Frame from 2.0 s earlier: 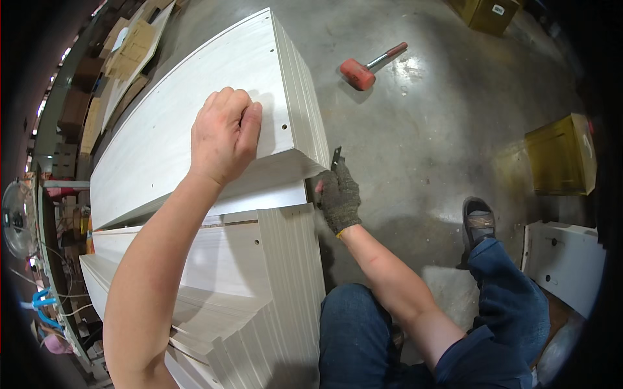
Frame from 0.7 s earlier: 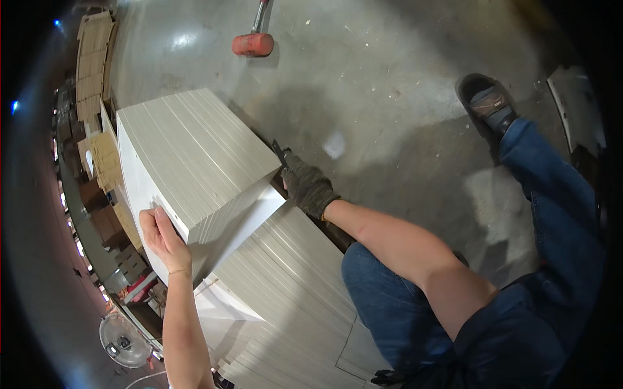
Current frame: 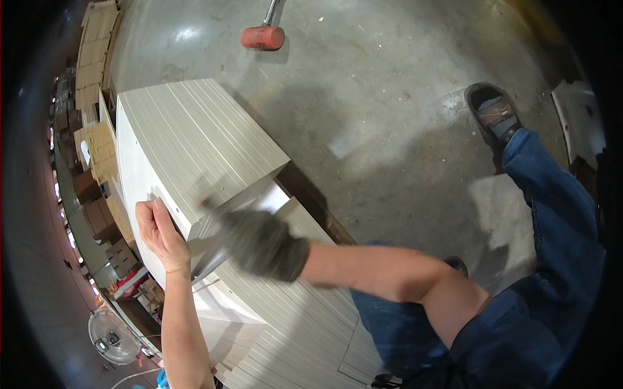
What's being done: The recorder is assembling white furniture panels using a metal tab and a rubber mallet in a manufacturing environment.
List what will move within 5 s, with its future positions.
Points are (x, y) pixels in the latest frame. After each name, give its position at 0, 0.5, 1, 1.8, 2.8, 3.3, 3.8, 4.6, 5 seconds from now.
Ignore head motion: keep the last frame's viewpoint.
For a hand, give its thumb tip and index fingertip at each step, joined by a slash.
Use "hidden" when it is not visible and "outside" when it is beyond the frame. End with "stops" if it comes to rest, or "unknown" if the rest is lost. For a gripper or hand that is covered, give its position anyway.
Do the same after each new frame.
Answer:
flat dark metal blade: (206, 197) (253, 166) (287, 145) (284, 146) (232, 176) (244, 162) (284, 145) (278, 148) (253, 169)
right hand: (227, 240)/(209, 204) (198, 264)/(171, 234) (296, 168)/(296, 151) (289, 171)/(291, 158) (248, 211)/(241, 184) (255, 207)/(250, 192) (295, 169)/(293, 158) (273, 188)/(273, 162) (245, 215)/(245, 178)

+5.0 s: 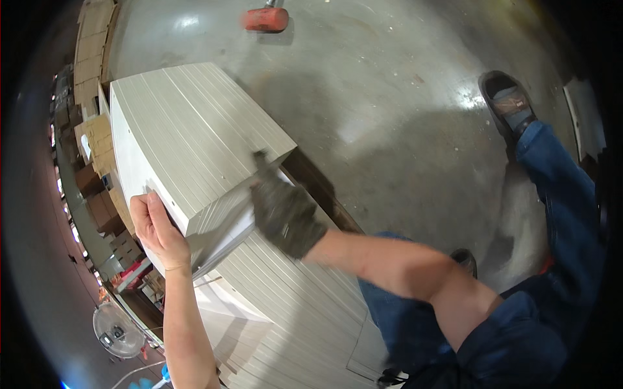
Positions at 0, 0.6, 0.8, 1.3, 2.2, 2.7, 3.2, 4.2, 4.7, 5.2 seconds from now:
flat dark metal blade: (256, 156) (282, 141) (289, 137) (305, 129) hidden hidden (216, 187) (322, 143) (303, 138) (301, 133)
left hand: (151, 193)/(162, 208) (150, 196)/(161, 212) (151, 193)/(162, 206) (148, 195)/(159, 209) (139, 194)/(152, 207) (140, 195)/(155, 204) (148, 193)/(159, 207) (176, 199)/(178, 191) (187, 271)/(186, 234) unknown
right hand: (248, 205)/(247, 166) (220, 239)/(218, 221) (212, 248)/(196, 221) (313, 155)/(313, 139) (246, 208)/(231, 168) (269, 190)/(267, 155) (221, 241)/(212, 225) (333, 116)/(320, 121) (317, 109)/(303, 117) (318, 115)/(306, 115)

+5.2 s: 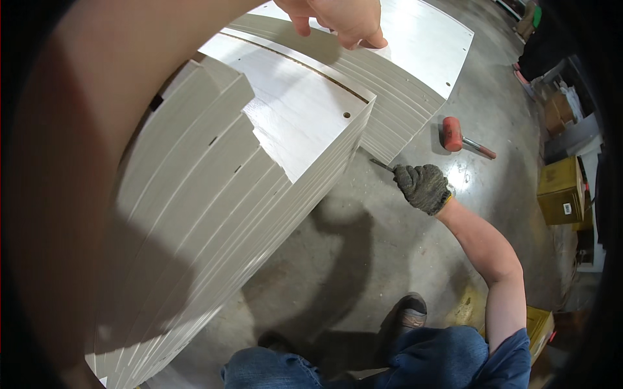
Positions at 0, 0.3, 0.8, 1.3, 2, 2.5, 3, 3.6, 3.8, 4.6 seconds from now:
flat dark metal blade: (383, 165) (382, 166) (385, 167) (380, 163) (394, 134) hidden hidden (379, 173) (379, 169) (382, 178)
right hand: (400, 180)/(401, 171) (401, 179)/(402, 172) (402, 182)/(405, 174) (400, 177)/(402, 169) (413, 150)/(414, 140) (442, 140)/(437, 122) (485, 101)/(488, 79) (398, 186)/(399, 175) (396, 184)/(396, 173) (400, 188)/(400, 181)

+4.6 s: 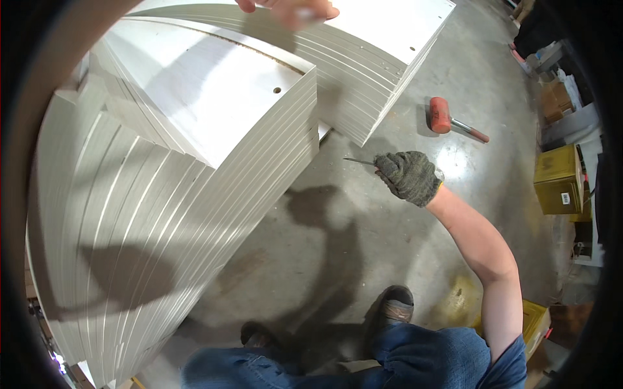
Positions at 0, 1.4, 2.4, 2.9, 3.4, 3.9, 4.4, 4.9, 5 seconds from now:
flat dark metal blade: (361, 161) (372, 153) (364, 148) (364, 144) (362, 141) (359, 153) (361, 149) (361, 145) (363, 143)
left hand: (272, 49)/(303, 42) (350, 143)/(361, 156) (355, 136)/(362, 146) (353, 135)/(360, 143) (352, 131)/(360, 141) (349, 144)/(354, 150) (351, 140)/(355, 147) (352, 135)/(357, 143) (352, 134)/(357, 142)
right hand: (382, 172)/(381, 164) (387, 162)/(383, 151) (378, 153)/(376, 158) (379, 160)/(379, 161) (379, 153)/(380, 157) (374, 156)/(372, 162) (376, 153)/(375, 160) (375, 149)/(377, 158) (376, 147)/(378, 156)

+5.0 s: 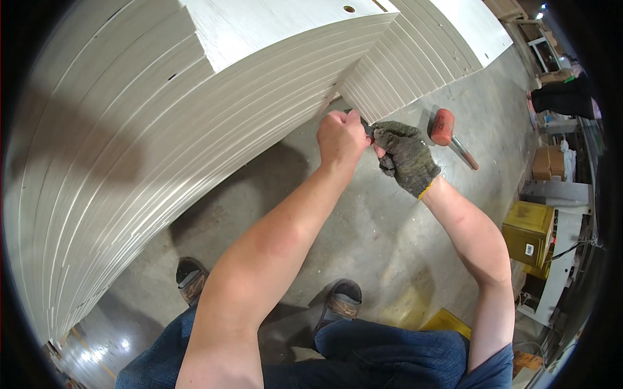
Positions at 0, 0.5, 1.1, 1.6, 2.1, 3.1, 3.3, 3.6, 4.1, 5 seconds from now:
flat dark metal blade: (364, 124) (366, 117) (357, 130) (357, 129) (363, 124) (357, 146) (356, 153) (378, 165) (387, 171) (382, 183)
left hand: (356, 111)/(356, 122) (361, 105)/(361, 117) (350, 116)/(350, 127) (350, 114)/(350, 126) (354, 108)/(357, 120) (326, 135)/(344, 144) (331, 127)/(346, 138) (359, 120)/(367, 126) (354, 115)/(366, 120) (357, 121)/(367, 126)
right hand: (379, 133)/(377, 143) (388, 129)/(385, 140) (373, 140)/(366, 142) (372, 138)/(365, 141) (380, 133)/(380, 144) (376, 157)/(369, 157) (377, 164)/(372, 164) (394, 175)/(391, 176) (403, 181)/(399, 183) (399, 191)/(398, 195)

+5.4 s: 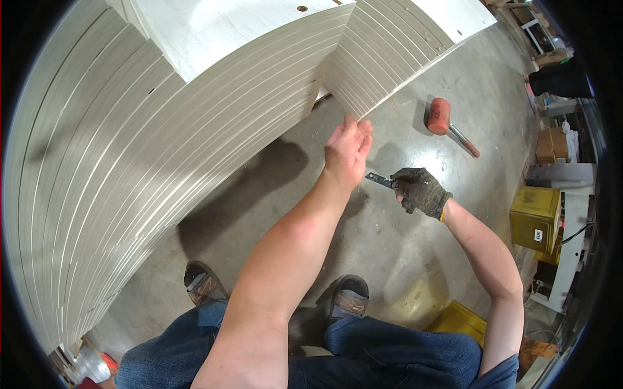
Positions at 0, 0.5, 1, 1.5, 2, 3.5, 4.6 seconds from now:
flat dark metal blade: (380, 180) (378, 184) (387, 171) (375, 165) (377, 164) (445, 106) (441, 112)
left hand: (346, 113)/(359, 117) (358, 94)/(359, 105) (340, 125)/(330, 128) (392, 173)/(372, 153) (344, 151)/(354, 160) (450, 116)/(426, 116) (447, 119)/(422, 118)
right hand: (397, 185)/(393, 186) (395, 186)/(390, 188) (405, 180)/(401, 181) (393, 181)/(386, 169) (394, 179)/(388, 175) (454, 32)/(443, 67) (473, 8)/(481, 18)

